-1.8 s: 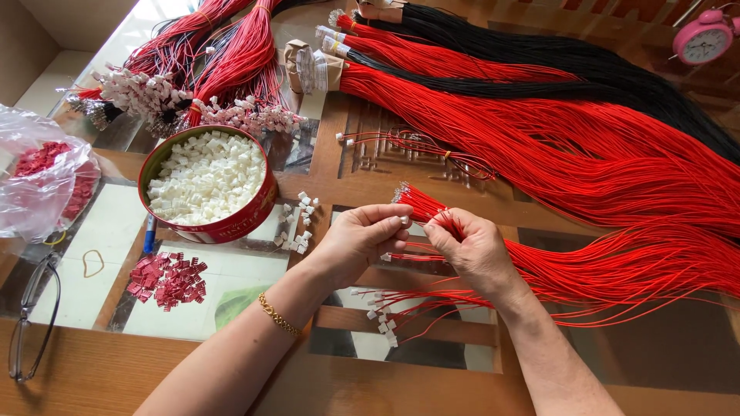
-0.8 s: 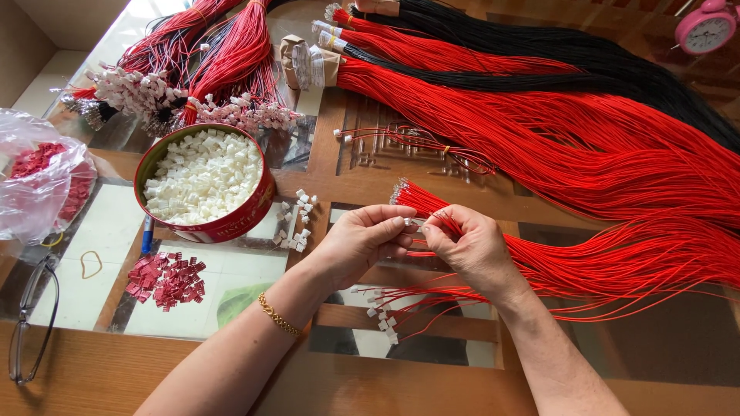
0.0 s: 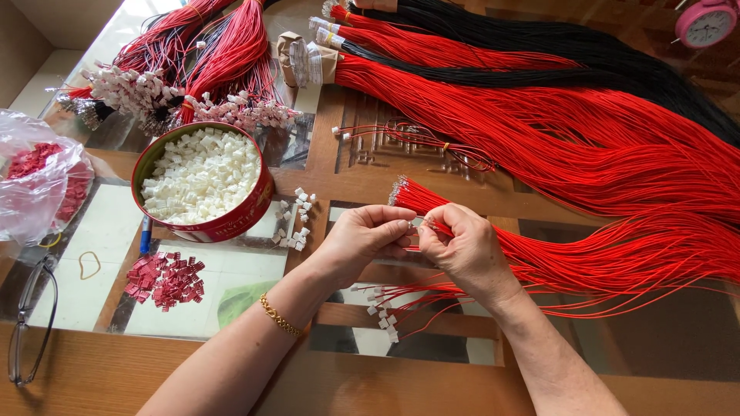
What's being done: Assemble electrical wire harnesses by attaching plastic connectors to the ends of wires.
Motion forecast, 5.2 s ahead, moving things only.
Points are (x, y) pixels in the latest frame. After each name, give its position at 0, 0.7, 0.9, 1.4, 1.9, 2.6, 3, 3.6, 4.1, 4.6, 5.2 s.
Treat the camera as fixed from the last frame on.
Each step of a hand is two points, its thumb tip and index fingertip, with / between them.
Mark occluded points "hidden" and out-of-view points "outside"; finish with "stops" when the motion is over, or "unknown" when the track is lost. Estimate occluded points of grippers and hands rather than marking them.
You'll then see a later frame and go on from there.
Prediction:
bunch of red wires: (520, 252) (518, 255) (513, 254) (536, 266) (530, 259) (527, 255) (525, 255) (524, 255) (531, 265) (533, 260) (525, 253)
white plastic connector: (412, 224) (414, 227) (410, 227) (398, 234) hidden hidden hidden hidden hidden hidden hidden
white plastic connector: hidden hidden hidden hidden hidden (408, 217) (410, 223) (411, 225) (387, 246) (392, 237) hidden
left hand: (404, 224)/(410, 215) (405, 227)/(411, 217) (405, 227)/(410, 218) (329, 208)/(329, 200) (391, 220)/(393, 213) (397, 216)/(405, 207) (403, 227)/(409, 211) (408, 229)/(410, 214) (404, 239)/(408, 223) (330, 196)/(328, 196) (418, 224)/(419, 218)
right hand: (423, 231)/(423, 232) (416, 239)/(416, 237) (412, 236)/(413, 233) (461, 203)/(450, 202) (429, 218)/(431, 217) (425, 222)/(427, 223) (420, 228)/(425, 230) (424, 231)/(426, 232) (437, 217)/(428, 220) (436, 213)/(437, 212) (419, 228)/(422, 226)

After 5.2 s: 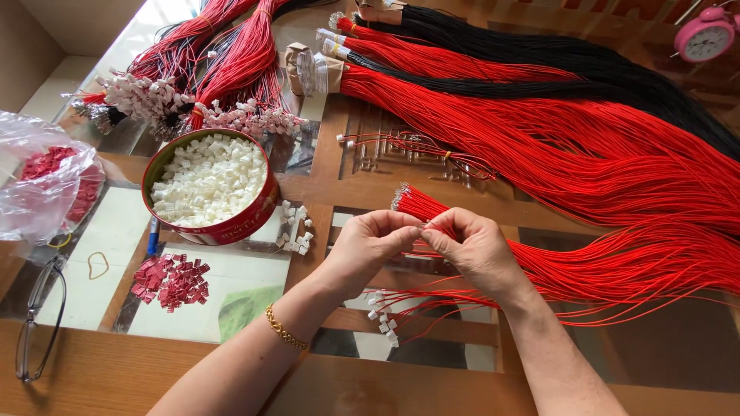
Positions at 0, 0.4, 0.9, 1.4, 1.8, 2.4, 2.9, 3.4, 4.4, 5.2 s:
white plastic connector: hidden hidden (414, 228) (408, 229) (409, 221) (413, 223) (415, 224) (413, 223) (418, 227) (387, 237)
left hand: (420, 229)/(421, 223) (423, 230)/(421, 225) (405, 224)/(414, 215) (401, 234)/(413, 214) (401, 220)/(410, 209) (404, 223)/(411, 214) (405, 221)/(412, 215) (402, 221)/(412, 214) (409, 225)/(414, 217) (343, 237)/(348, 225)
right hand: (422, 233)/(425, 232) (419, 230)/(422, 230) (425, 226)/(427, 225) (428, 228)/(429, 227) (430, 228)/(431, 228) (427, 234)/(430, 236) (430, 231)/(433, 236) (432, 229)/(432, 236) (431, 230)/(436, 238) (443, 209)/(444, 203)

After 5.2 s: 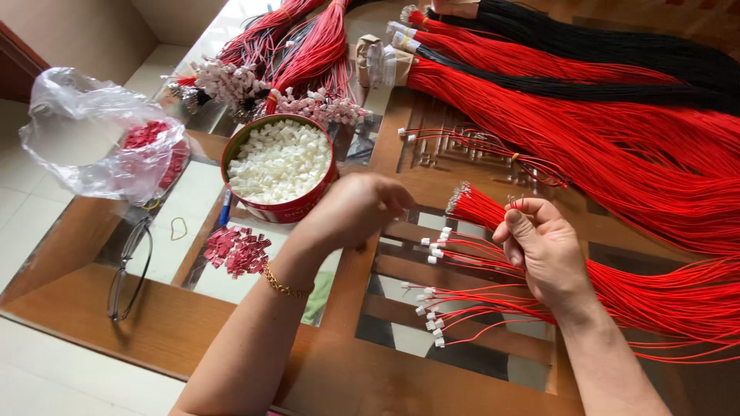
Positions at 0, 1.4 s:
left hand: (400, 227)/(406, 216) (479, 217)/(482, 219)
right hand: (508, 209)/(508, 202) (500, 221)/(496, 217)

